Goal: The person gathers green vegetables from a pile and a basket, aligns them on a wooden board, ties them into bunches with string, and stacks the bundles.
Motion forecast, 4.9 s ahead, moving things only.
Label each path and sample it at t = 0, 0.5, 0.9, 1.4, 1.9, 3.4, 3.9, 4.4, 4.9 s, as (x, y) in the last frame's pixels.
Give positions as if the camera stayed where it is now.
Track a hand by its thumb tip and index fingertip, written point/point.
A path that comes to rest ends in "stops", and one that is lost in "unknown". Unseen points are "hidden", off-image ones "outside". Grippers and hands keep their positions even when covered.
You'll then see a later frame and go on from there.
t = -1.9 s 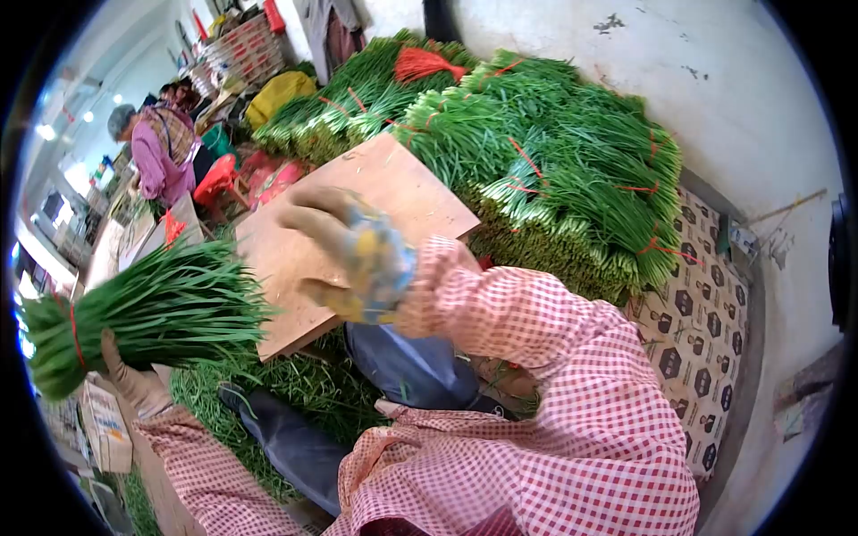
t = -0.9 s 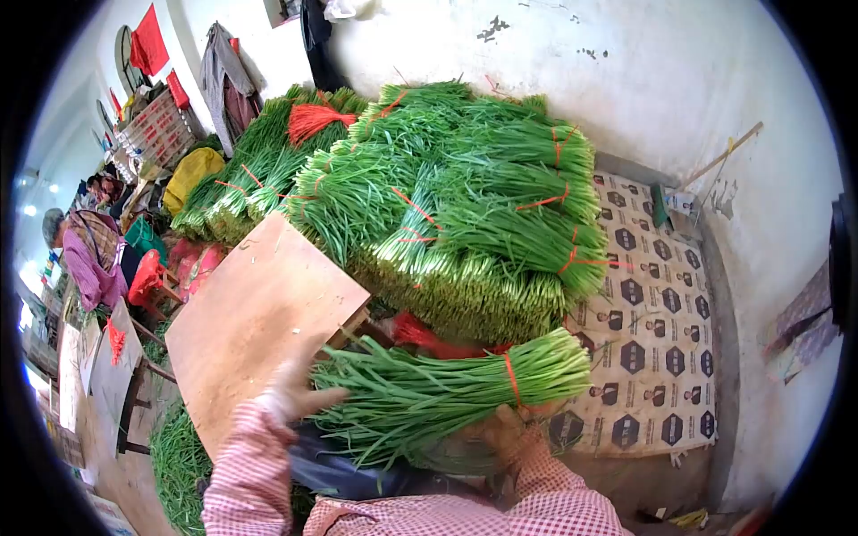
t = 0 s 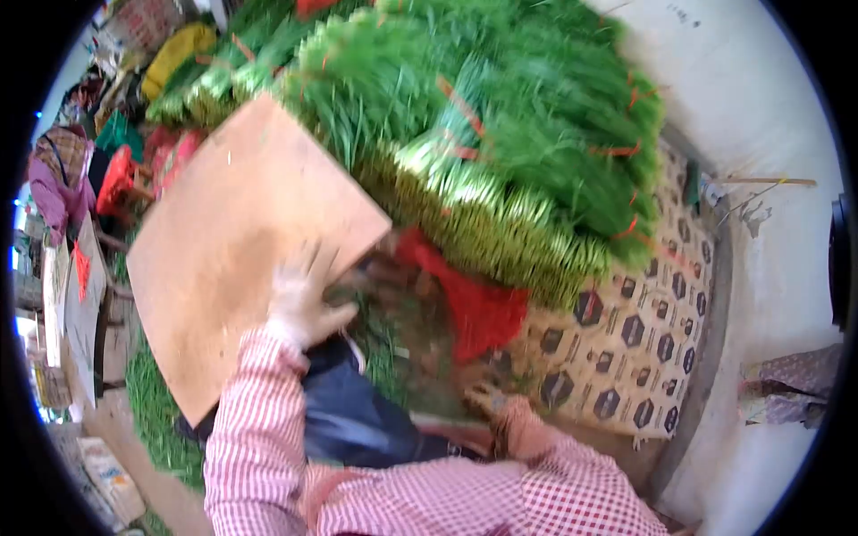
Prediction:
single red string: hidden hidden hidden (488, 402) (353, 366) (189, 300) stops
left hand: (341, 307)/(326, 245) (340, 274)/(347, 226) (343, 271)/(350, 224) (348, 274)/(349, 225) (311, 295)/(295, 251) outside outside outside outside
right hand: (465, 387)/(464, 378) (498, 354)/(509, 357) (484, 348)/(492, 352) (503, 388)/(512, 383) (382, 338)/(379, 330) (241, 523)/(234, 512) (242, 505)/(245, 490) outside outside

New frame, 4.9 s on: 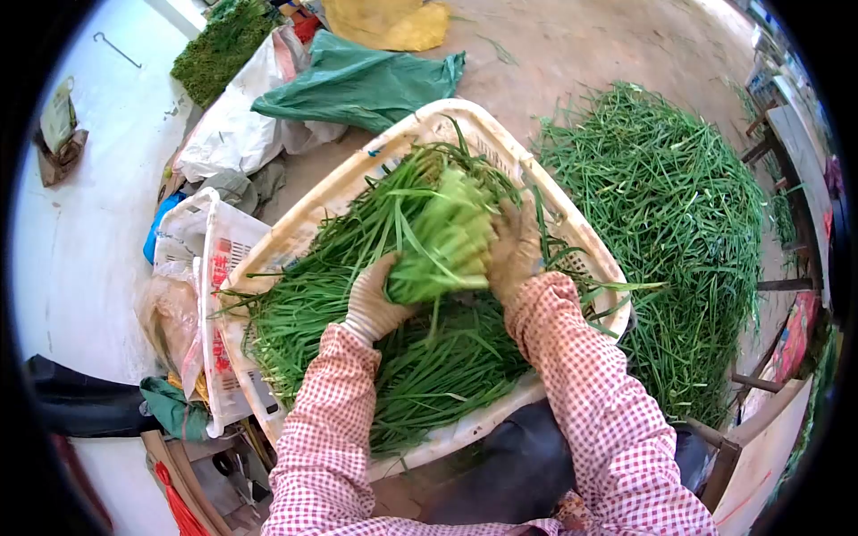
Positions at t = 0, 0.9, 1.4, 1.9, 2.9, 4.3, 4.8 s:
loose bunch of green chives: (422, 252) (481, 226) (473, 391) (728, 427) hidden hidden hidden
left hand: (424, 300)/(401, 254) (477, 264)/(463, 218) (406, 388)/(378, 311) (397, 395)/(369, 326) (712, 481)/(731, 451) unknown
right hand: (529, 203)/(502, 202) (491, 229)/(515, 182) (594, 281)/(602, 235) unknown

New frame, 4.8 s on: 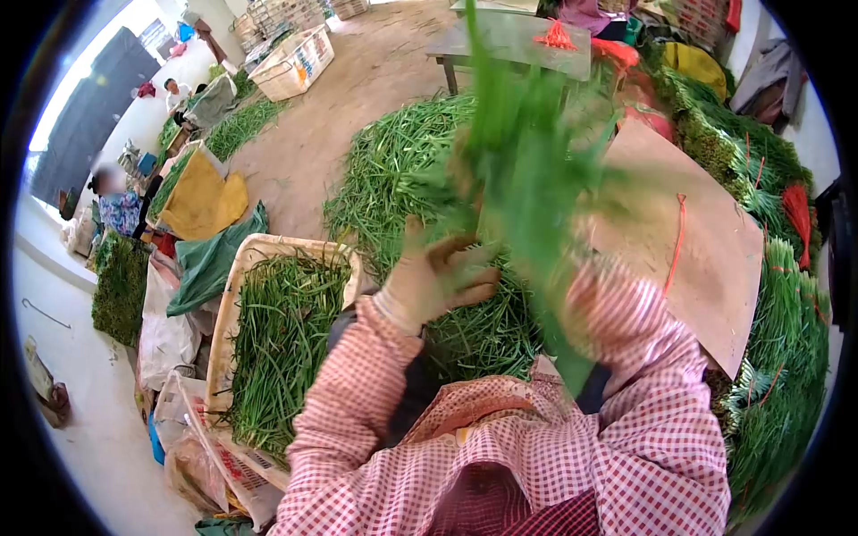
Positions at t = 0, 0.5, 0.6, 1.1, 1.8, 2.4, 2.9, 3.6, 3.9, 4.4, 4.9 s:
loose bunch of green chives: (523, 174) (435, 253) (439, 268) (459, 359) (462, 352) (467, 357) (467, 352) (476, 358) (477, 358) (430, 363) (439, 357)
left hand: (434, 224)/(477, 222) (448, 291)/(460, 269) (448, 331)/(460, 295) (452, 433)/(471, 391) (484, 416)/(493, 383) (473, 411)/(486, 389) (480, 406)/(486, 381) (455, 424)/(476, 400) (456, 429)/(477, 392) (429, 430)/(444, 399) (459, 423)/(450, 386)
right hand: (448, 227)/(442, 187) (507, 306)/(469, 285) (516, 285)/(460, 270) (534, 249)/(495, 243) (491, 324)/(496, 298) (469, 325)/(473, 297) (478, 307)/(466, 298) (465, 291)/(448, 296) (441, 261)/(435, 275) (567, 174)/(556, 168) (471, 323)/(467, 306)

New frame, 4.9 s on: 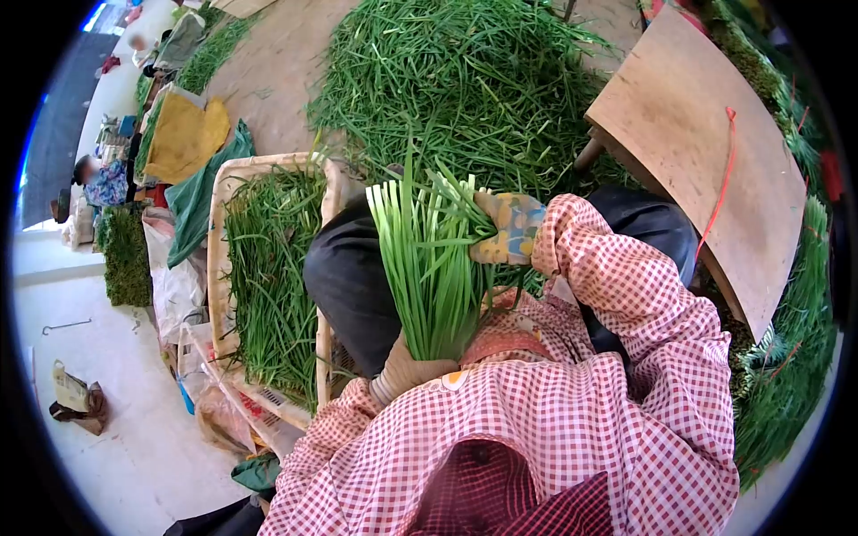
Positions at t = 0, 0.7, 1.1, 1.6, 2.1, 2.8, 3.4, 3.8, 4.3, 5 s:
loose bunch of green chives: (433, 281) (434, 275) (440, 281) (447, 282) (403, 276) (405, 283) (425, 281) (427, 280) (420, 282) (428, 279)
left hand: (457, 364)/(447, 316) (459, 350)/(441, 302) (450, 354)/(438, 305) (456, 358)/(444, 309) (397, 354)/(425, 326) (397, 364)/(426, 335) (412, 376)/(444, 327) (423, 373)/(446, 324) (424, 369)/(438, 324) (431, 360)/(441, 317)
right hand: (469, 242)/(465, 217) (478, 228)/(474, 215) (506, 147)/(505, 129) (453, 221)/(455, 227) (509, 196)/(499, 183) (538, 164)/(538, 163) (473, 255)/(457, 226) (493, 256)/(467, 243) (509, 159)/(515, 153) (481, 238)/(472, 195)

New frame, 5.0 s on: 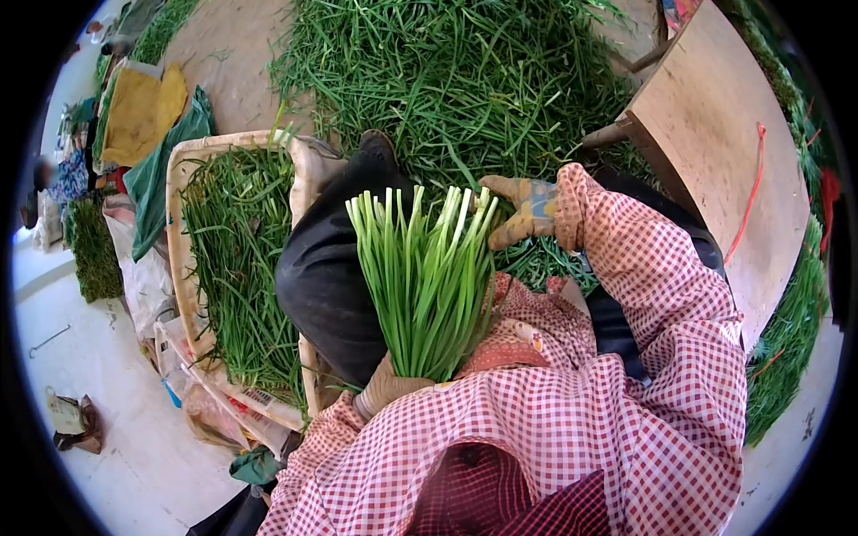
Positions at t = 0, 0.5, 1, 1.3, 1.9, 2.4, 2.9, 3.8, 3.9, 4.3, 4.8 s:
loose bunch of green chives: (426, 292) (435, 292) (413, 295) (399, 297) (496, 324) (510, 312) (489, 316) (444, 312) (432, 310) (461, 323) (489, 312)
right hand: (490, 245)/(474, 182) (498, 191)/(491, 182) (503, 173)/(503, 173) (544, 168)/(539, 150) (579, 163)/(509, 168) (581, 153)/(516, 179) (520, 235)/(515, 211) (539, 136)/(544, 122) (546, 158)/(563, 125) (524, 180)/(419, 184) (478, 175)/(448, 186)

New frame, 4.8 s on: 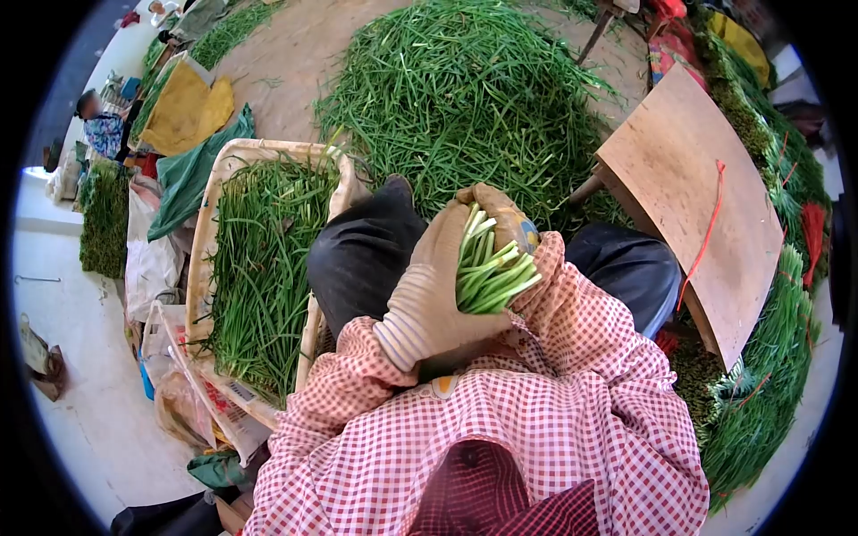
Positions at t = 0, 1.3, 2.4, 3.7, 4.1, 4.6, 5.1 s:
loose bunch of green chives: (485, 279) (504, 128) (417, 155) (442, 131) (455, 136) (472, 245) (475, 174)
left hand: (496, 314)/(453, 204) (414, 304)/(408, 282) (460, 243)/(479, 201) (514, 207)/(501, 179) (528, 207)/(525, 184) (467, 243)/(516, 224) (501, 180)/(520, 162)
right hand: (483, 184)/(462, 193) (581, 23)/(587, 7) (456, 354)/(448, 354) (486, 252)/(503, 182) (516, 218)/(511, 181) (522, 332)/(494, 316) (558, 269)/(539, 200)

